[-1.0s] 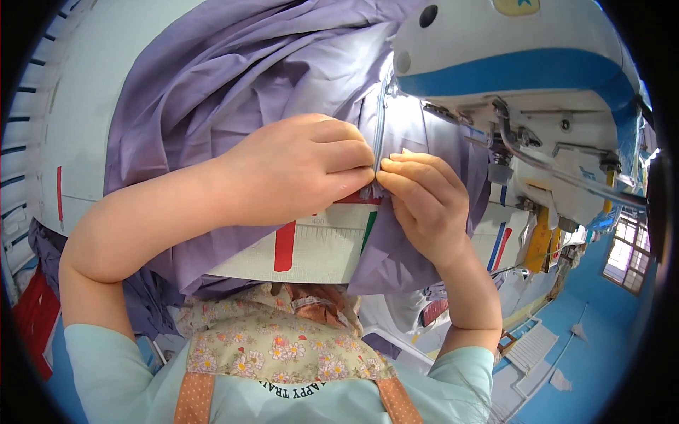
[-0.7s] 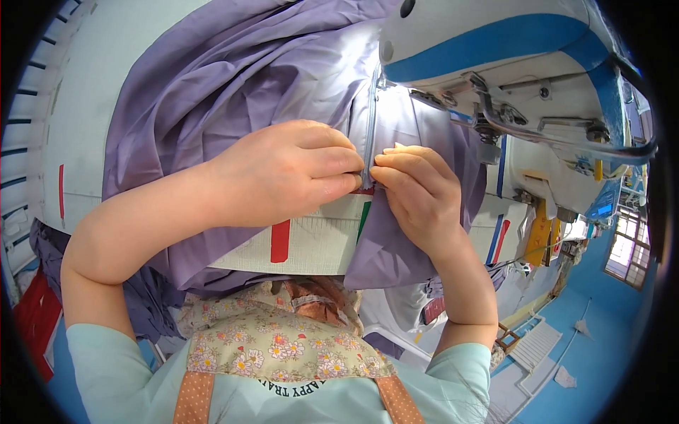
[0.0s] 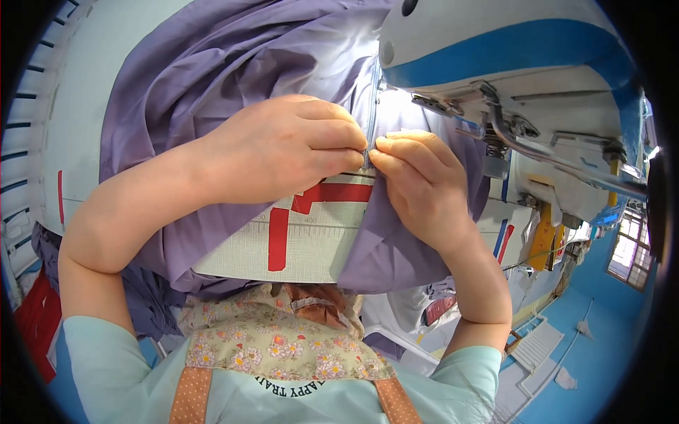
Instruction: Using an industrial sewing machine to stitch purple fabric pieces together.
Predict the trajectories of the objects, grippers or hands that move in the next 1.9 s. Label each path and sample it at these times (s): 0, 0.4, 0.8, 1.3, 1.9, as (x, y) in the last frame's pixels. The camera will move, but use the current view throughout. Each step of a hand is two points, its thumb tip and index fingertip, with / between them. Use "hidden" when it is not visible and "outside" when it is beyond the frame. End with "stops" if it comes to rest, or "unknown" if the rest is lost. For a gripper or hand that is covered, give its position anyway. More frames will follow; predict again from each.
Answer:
purple fabric garment with zipper: (292, 82) (292, 68) (292, 56) (289, 42) (281, 39)
left hand: (320, 165)/(355, 160) (317, 159)/(357, 150) (324, 144)/(363, 136) (333, 127)/(363, 120) (330, 106)/(358, 97)
right hand: (385, 175)/(374, 154) (380, 171)/(379, 146) (386, 162)/(380, 139) (389, 147)/(379, 121) (403, 133)/(397, 109)

